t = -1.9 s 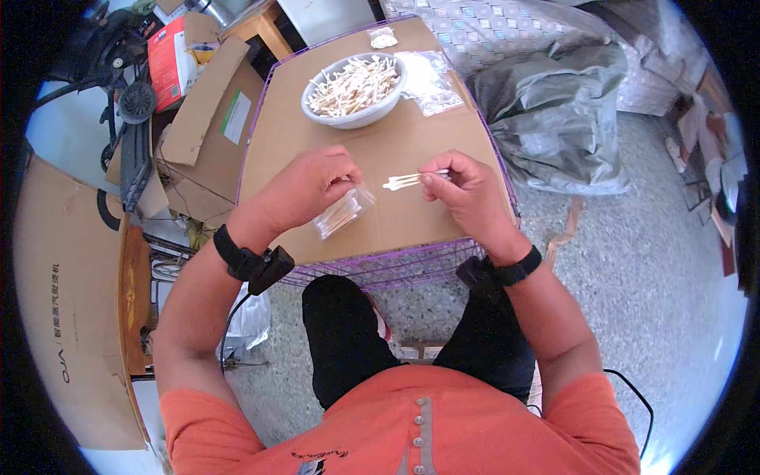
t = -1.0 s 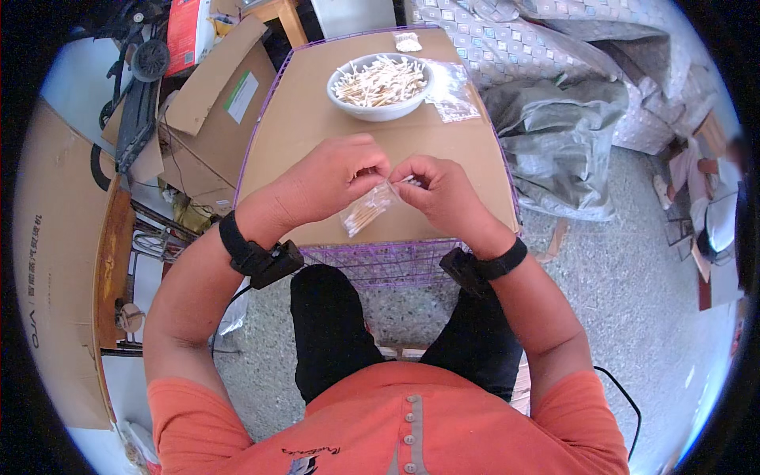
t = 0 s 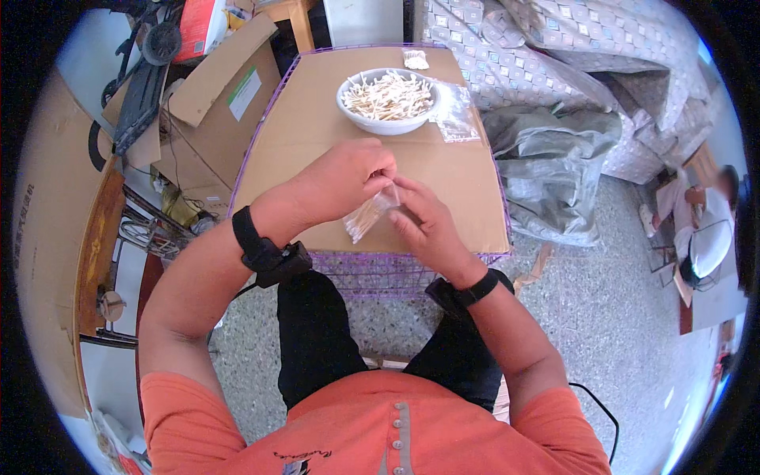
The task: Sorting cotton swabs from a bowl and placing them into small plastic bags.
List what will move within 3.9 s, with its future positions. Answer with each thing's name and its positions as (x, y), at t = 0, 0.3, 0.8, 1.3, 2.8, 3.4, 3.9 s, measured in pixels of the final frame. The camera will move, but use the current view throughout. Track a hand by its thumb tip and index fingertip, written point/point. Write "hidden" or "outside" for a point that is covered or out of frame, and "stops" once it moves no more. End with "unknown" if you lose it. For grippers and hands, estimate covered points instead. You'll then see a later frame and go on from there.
small clear plastic bag of swabs: (370, 213) (379, 206) (375, 205) (381, 210) (379, 216) (378, 215) (344, 174)
left hand: (386, 181)/(382, 174) (381, 180)/(384, 171) (356, 232)/(350, 194) (370, 246)/(366, 209) (369, 243)/(363, 205) (363, 238)/(363, 215) (327, 196)/(318, 174)
right hand: (390, 225)/(383, 189) (400, 206)/(395, 192) (397, 197)/(399, 167) (398, 199)/(395, 180) stops

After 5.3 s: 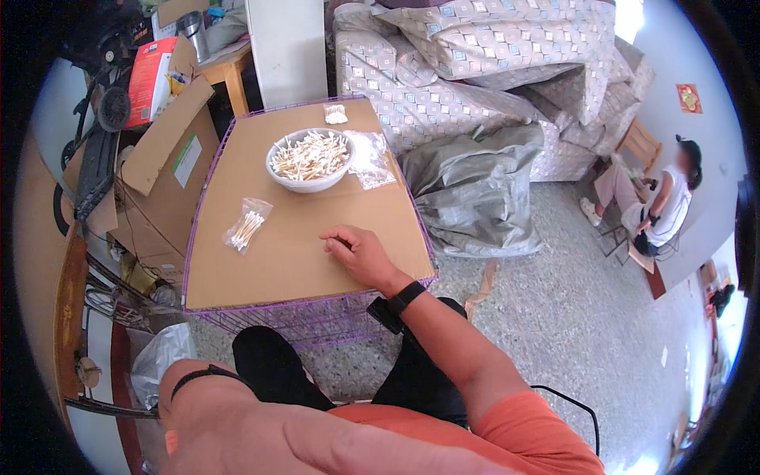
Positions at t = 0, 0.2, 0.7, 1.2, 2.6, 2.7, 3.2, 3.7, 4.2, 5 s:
left hand: outside outside (269, 139)/(277, 126) (294, 167)/(286, 165) (304, 245)/(301, 244) (300, 239)/(298, 239) (317, 254)/(313, 249) (304, 241)/(305, 239) (309, 246)/(308, 243) (308, 247)/(307, 244)

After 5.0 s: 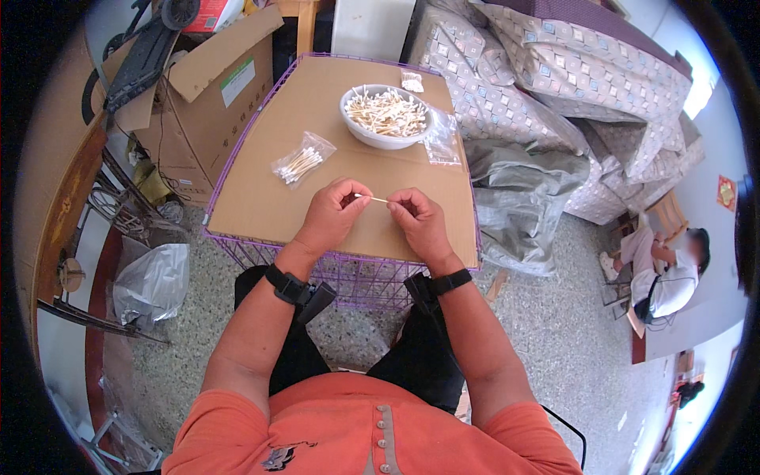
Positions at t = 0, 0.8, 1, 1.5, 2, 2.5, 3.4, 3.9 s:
wooden cotton swab: (376, 199) (362, 194) (364, 197) (371, 202) (373, 205) (376, 208) (347, 182) (342, 189)
left hand: (367, 200)/(366, 197) (361, 193)/(360, 192) (362, 196)/(361, 193) (367, 203)/(365, 200) (370, 205)/(368, 203) (374, 210)/(369, 208) (341, 177)/(342, 178) (343, 185)/(344, 184)
right hand: (390, 206)/(392, 204) (389, 206)/(390, 205) (389, 207)/(389, 205) (387, 208)/(388, 205) (386, 208)/(388, 206) (386, 210)/(386, 208) (389, 207)/(389, 206) (401, 125)/(398, 119)

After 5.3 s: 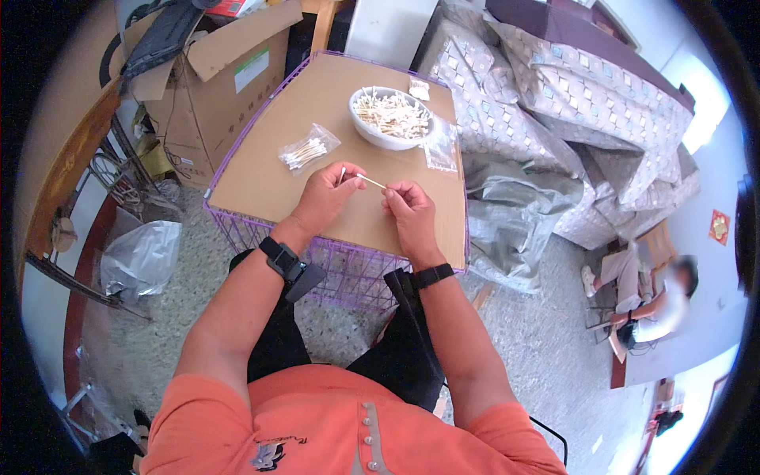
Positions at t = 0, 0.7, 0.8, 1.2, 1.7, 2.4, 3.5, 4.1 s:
wooden cotton swab: (341, 177) (356, 188) (352, 185) (345, 176) (342, 178) (326, 174) (334, 184) (334, 182)
wooden cotton swab: (373, 182) (389, 188) (387, 187) (389, 187) (368, 185) hidden hidden hidden
left hand: (358, 180)/(361, 176) (372, 196)/(367, 192) (371, 193)/(367, 189) (358, 176)/(361, 176) (355, 176)/(367, 176) (338, 171)/(351, 177) (347, 184)/(356, 188) (354, 185)/(357, 182)
right hand: (388, 191)/(389, 188) (383, 191)/(384, 191) (380, 191)/(380, 190) (383, 186)/(381, 189) (369, 198)/(365, 191) (371, 200)/(366, 196) (388, 109)/(386, 107) (382, 185)/(382, 184)

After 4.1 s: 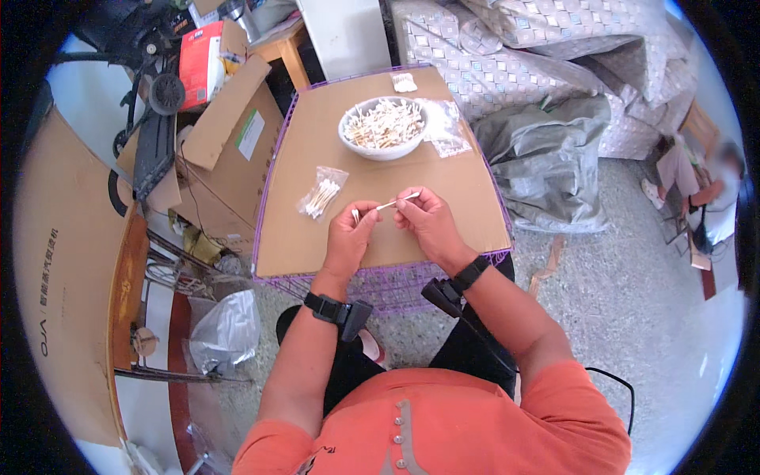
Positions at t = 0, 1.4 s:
wooden cotton swab: (356, 217) (349, 234)
wooden cotton swab: (397, 201) (380, 230)
left hand: (375, 212)/(378, 207) (366, 230)/(375, 227)
right hand: (400, 202)/(400, 200) (392, 236)/(395, 233)

